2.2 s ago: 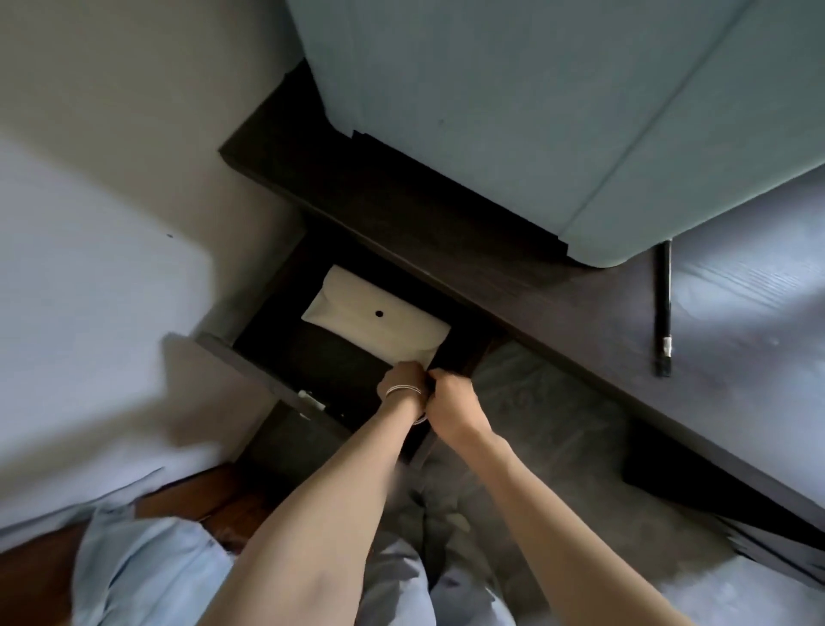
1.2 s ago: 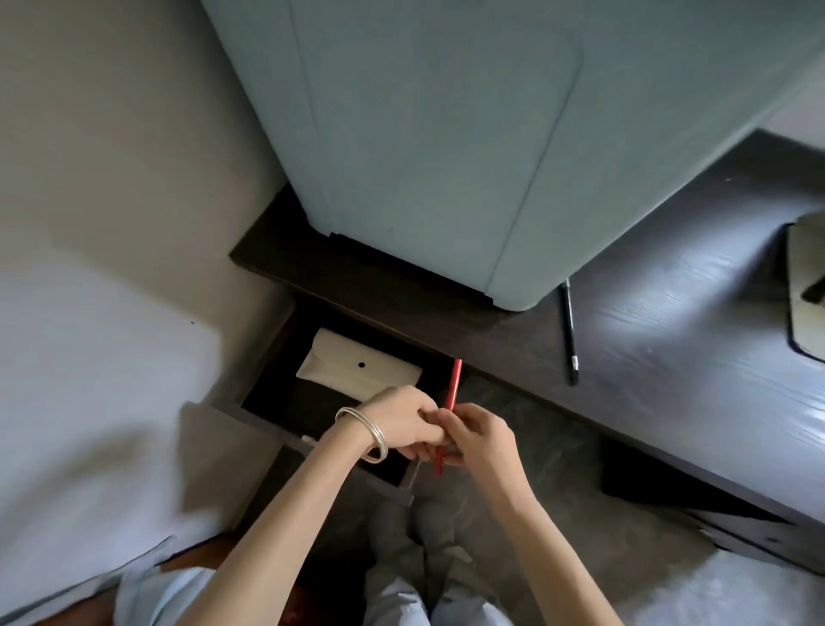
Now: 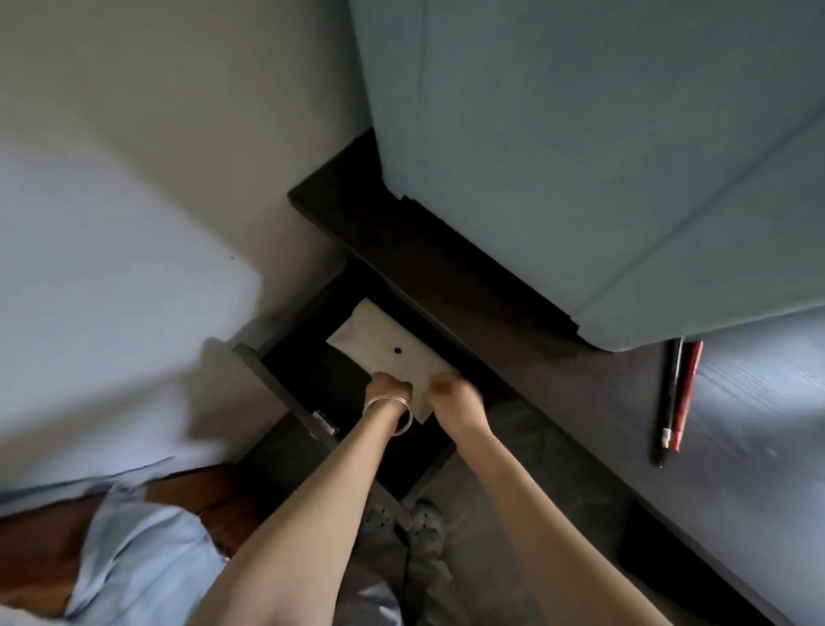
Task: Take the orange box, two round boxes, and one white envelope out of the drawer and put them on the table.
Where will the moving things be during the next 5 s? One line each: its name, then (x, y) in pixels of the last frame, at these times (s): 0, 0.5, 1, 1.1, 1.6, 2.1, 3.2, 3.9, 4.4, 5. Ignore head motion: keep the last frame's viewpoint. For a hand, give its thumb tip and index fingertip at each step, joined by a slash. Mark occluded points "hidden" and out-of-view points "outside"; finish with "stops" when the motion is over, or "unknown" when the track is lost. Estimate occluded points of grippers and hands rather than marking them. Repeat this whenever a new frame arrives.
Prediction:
white envelope pouch: (391, 355) (397, 355) (393, 387) (394, 394) (439, 383) (744, 526) (794, 479) stops
dark wooden drawer: (355, 387) (355, 387) (355, 387) (355, 387) (355, 387) (355, 387) (355, 387) (359, 370) (393, 344) (404, 318)
left hand: (404, 389)/(391, 389) (401, 378)/(390, 383) (383, 401)/(377, 399) (372, 391)/(365, 398) (326, 331)/(346, 337) (688, 474)/(668, 446) (387, 439)/(388, 402) (311, 479)/(314, 414) (369, 413)/(365, 375) (415, 356)/(417, 317)
right hand: (429, 391)/(427, 380) (419, 389)/(429, 394) (413, 429)/(412, 408) (418, 433)/(416, 405) (518, 461)/(526, 399) outside (427, 477)/(443, 425) (296, 513)/(338, 475) (366, 425)/(418, 401) (406, 367)/(441, 349)

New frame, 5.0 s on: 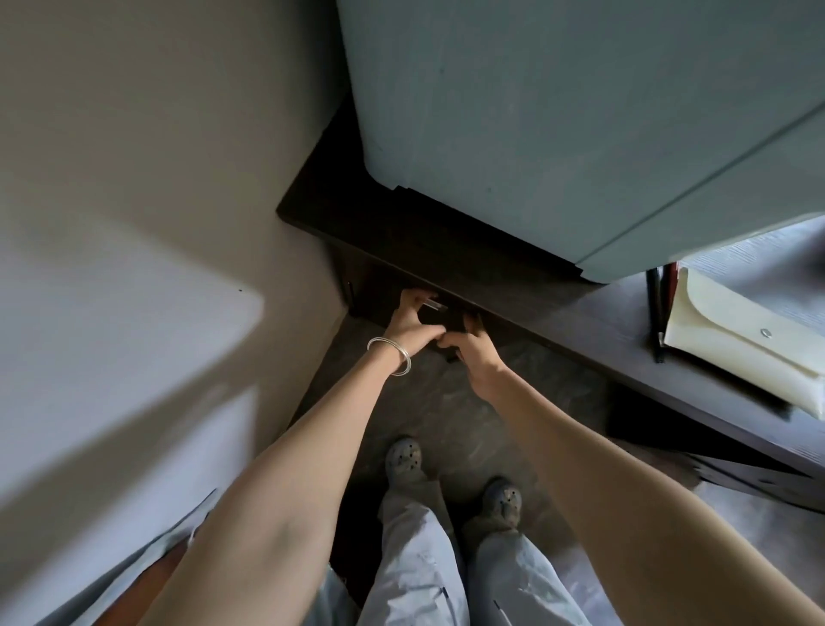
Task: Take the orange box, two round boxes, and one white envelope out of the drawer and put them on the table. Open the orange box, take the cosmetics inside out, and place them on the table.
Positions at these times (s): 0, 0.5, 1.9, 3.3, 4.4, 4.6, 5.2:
dark wooden drawer: (419, 299) (457, 332) hidden hidden hidden hidden hidden
left hand: (441, 331)/(430, 295) (495, 342)/(495, 293) outside outside outside outside outside
right hand: (435, 343)/(454, 316) (552, 363)/(574, 308) outside outside outside outside outside

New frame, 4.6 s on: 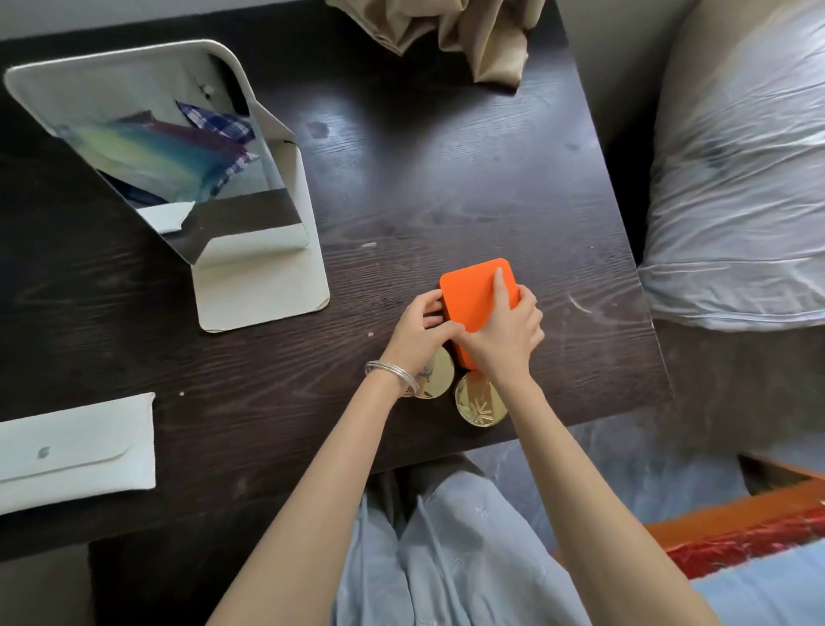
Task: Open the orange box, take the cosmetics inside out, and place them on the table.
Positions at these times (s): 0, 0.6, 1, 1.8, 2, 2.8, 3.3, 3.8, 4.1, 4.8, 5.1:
orange tin box base: (477, 319) (334, 337) (293, 384) (278, 379) (280, 373) (283, 375) (283, 375) (283, 375) (283, 375) (283, 375) (273, 376)
orange tin lid: (485, 310) (329, 329) (281, 379) (285, 372) (323, 359) (333, 357) stops
gold cosmetic tube: hidden hidden hidden (266, 387) (266, 387) (266, 387) (261, 398) (248, 404) (249, 394) (375, 291) (387, 296)
red lipstick with silver base: hidden hidden hidden (261, 374) (261, 374) (261, 374) (243, 372) (141, 367) (140, 357) (124, 350) (124, 350)
black lipstick cap: hidden hidden hidden (238, 376) (238, 376) hidden hidden (137, 375) (124, 380) (94, 392) (94, 392)
lipstick with rose-gold base: hidden hidden hidden (259, 355) (259, 355) (273, 355) (259, 347) (133, 333) (125, 317) (142, 314) (142, 314)
light blue lipstick cap: hidden hidden hidden (214, 365) (214, 365) (231, 360) (241, 358) (131, 351) (131, 333) (141, 346) (141, 346)
left hand: (464, 324)/(442, 289) (276, 334)/(274, 301) (226, 402)/(232, 358) (223, 345)/(245, 357) (236, 375)/(242, 354) (268, 384)/(262, 340) (264, 363)/(251, 337) (158, 335)/(151, 341) (154, 328)/(143, 329) (243, 383)/(252, 369) (272, 375)/(283, 363)
right hand: (441, 317)/(503, 268) (284, 343)/(344, 276) (234, 402)/(293, 329) (253, 376)/(256, 345) (323, 342)/(327, 355) (317, 381)/(306, 355) (286, 388)/(283, 364) (268, 386)/(258, 372) (265, 382)/(260, 376) (372, 297)/(390, 292) (367, 321)/(379, 307)

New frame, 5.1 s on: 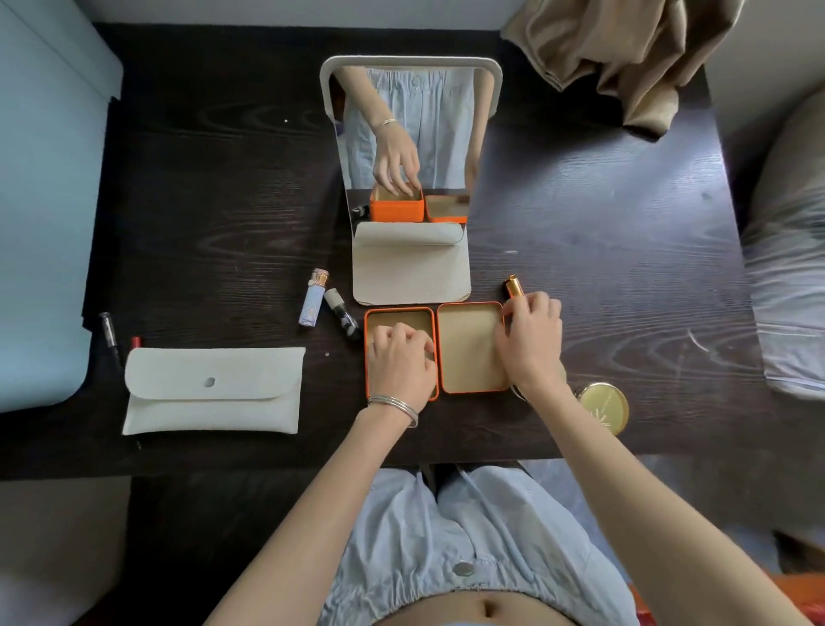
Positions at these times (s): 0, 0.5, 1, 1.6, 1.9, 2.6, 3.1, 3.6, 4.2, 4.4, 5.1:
orange tin box base: (401, 355) (400, 354) (390, 382) (388, 361) (390, 358) (400, 353) (527, 243) (520, 197) stops
orange tin lid: (472, 347) (468, 342) (426, 320) (390, 362) (390, 354) (401, 348) (530, 235) (522, 183) stops
red lipstick with silver base: (334, 299) (334, 299) (334, 299) (334, 299) (334, 299) (334, 299) (334, 299) (373, 315) (416, 333) (430, 338) (387, 365)
black lipstick cap: (347, 323) (347, 323) (347, 323) (347, 323) (347, 323) (347, 323) (347, 323) (382, 333) (419, 343) (430, 346) (365, 342)
left hand: (424, 351)/(431, 343) (437, 394)/(440, 355) (381, 299)/(384, 285) (362, 324)/(354, 311) (361, 317)/(358, 304) (375, 328)/(367, 317) (516, 242)/(501, 234) (517, 186)/(492, 180) (459, 323)/(466, 303) (431, 350)/(415, 329) (399, 352)/(391, 328)
right hand: (509, 320)/(518, 309) (464, 377)/(462, 372) (432, 290)/(445, 269) (410, 351)/(427, 340) (413, 338)/(426, 327) (412, 345)/(431, 357) (542, 247)/(556, 236) (533, 201)/(542, 186) (488, 339)/(480, 330) (451, 367)/(444, 359) (389, 368)/(384, 357)

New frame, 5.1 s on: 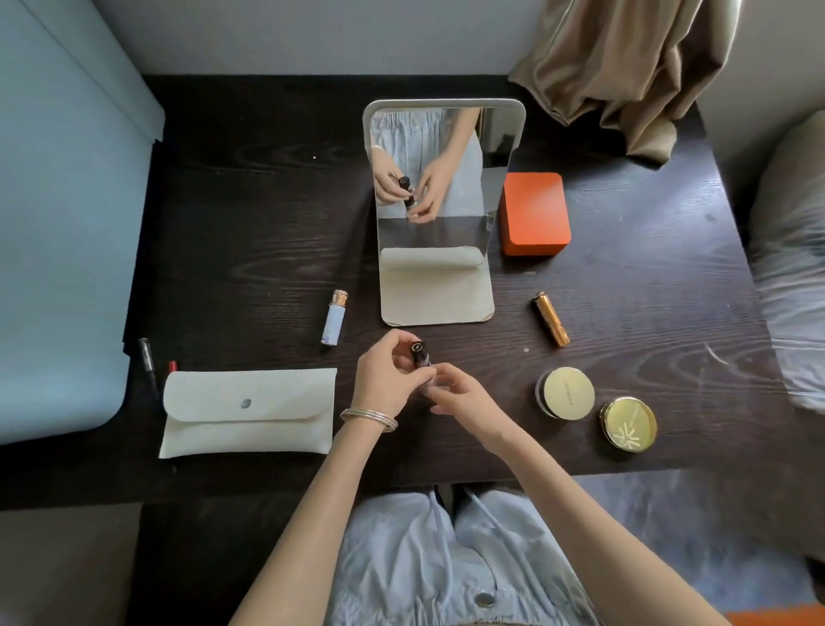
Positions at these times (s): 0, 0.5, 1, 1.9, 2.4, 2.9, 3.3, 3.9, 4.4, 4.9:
red lipstick with silver base: (427, 381) (418, 383) (428, 369) (429, 365) (431, 364) (425, 357) (411, 352) (392, 299) (364, 279) (364, 271)
black lipstick cap: (420, 354) (413, 353) (414, 337) (386, 345) (388, 339) (382, 334) (368, 333) (322, 301) (296, 300) (332, 303)
lipstick with rose-gold base: (339, 298) (339, 298) (339, 298) (339, 298) (339, 298) (339, 298) (339, 298) (339, 298) (313, 296) (328, 292)
light blue lipstick cap: (333, 325) (333, 325) (333, 325) (333, 325) (333, 325) (333, 325) (333, 325) (333, 325) (309, 312) (316, 314)
left hand: (434, 369)/(425, 346) (418, 353)/(433, 357) (415, 324)/(431, 331) (430, 354)/(407, 349) (435, 346)/(407, 346) (427, 339)/(405, 341) (416, 335)/(391, 342) (353, 313)/(320, 304) (319, 300)/(294, 300) (339, 311)/(332, 303)
right hand: (423, 385)/(416, 376) (418, 375)/(412, 385) (427, 343)/(403, 358) (427, 375)/(415, 372) (437, 368)/(419, 359) (437, 360)/(417, 353) (411, 368)/(405, 353) (385, 313)/(391, 303) (364, 290)/(367, 281) (363, 280)/(367, 271)

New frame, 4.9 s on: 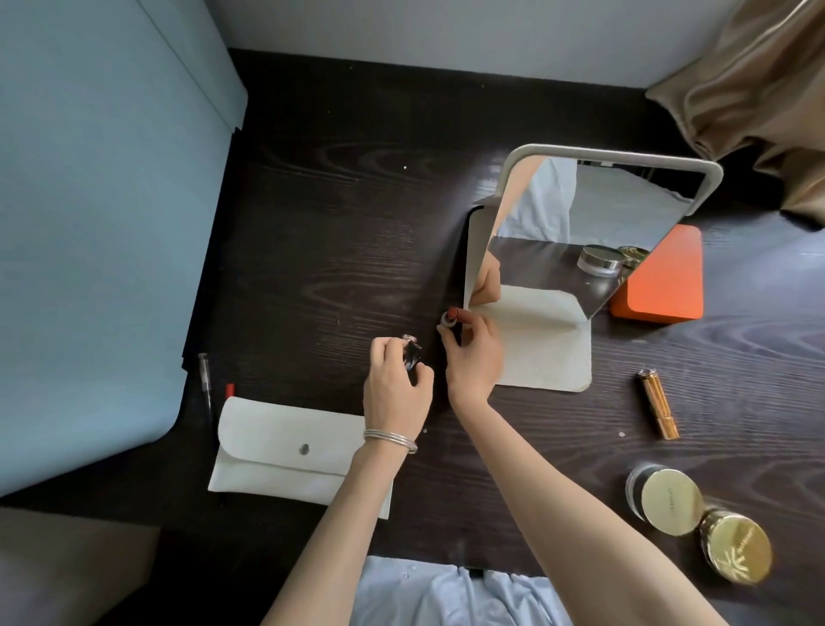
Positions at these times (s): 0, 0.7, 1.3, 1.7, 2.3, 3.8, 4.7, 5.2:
black lipstick cap: (411, 354) (437, 375) (406, 313) (420, 320) (430, 321) stops
lipstick with rose-gold base: (409, 341) (426, 355) (423, 355) (452, 379) (435, 398) (492, 454) (513, 473) (515, 481)
light blue lipstick cap: (395, 371) (414, 388) (423, 378) (463, 407) (465, 407) (547, 452) (570, 491) (570, 491)
left hand: (417, 362)/(410, 351) (443, 386)/(429, 364) (415, 325)/(412, 302) (430, 328)/(426, 305) (419, 364)/(427, 345) (503, 461)/(493, 458) (533, 463)/(512, 465) (541, 473)/(512, 475)
right hand: (444, 324)/(450, 313) (442, 373)/(422, 374) (402, 399)/(412, 383) (447, 421)/(436, 368) (471, 408)/(463, 398) (528, 458)/(531, 433) (510, 453)/(496, 474) (492, 463)/(472, 462)

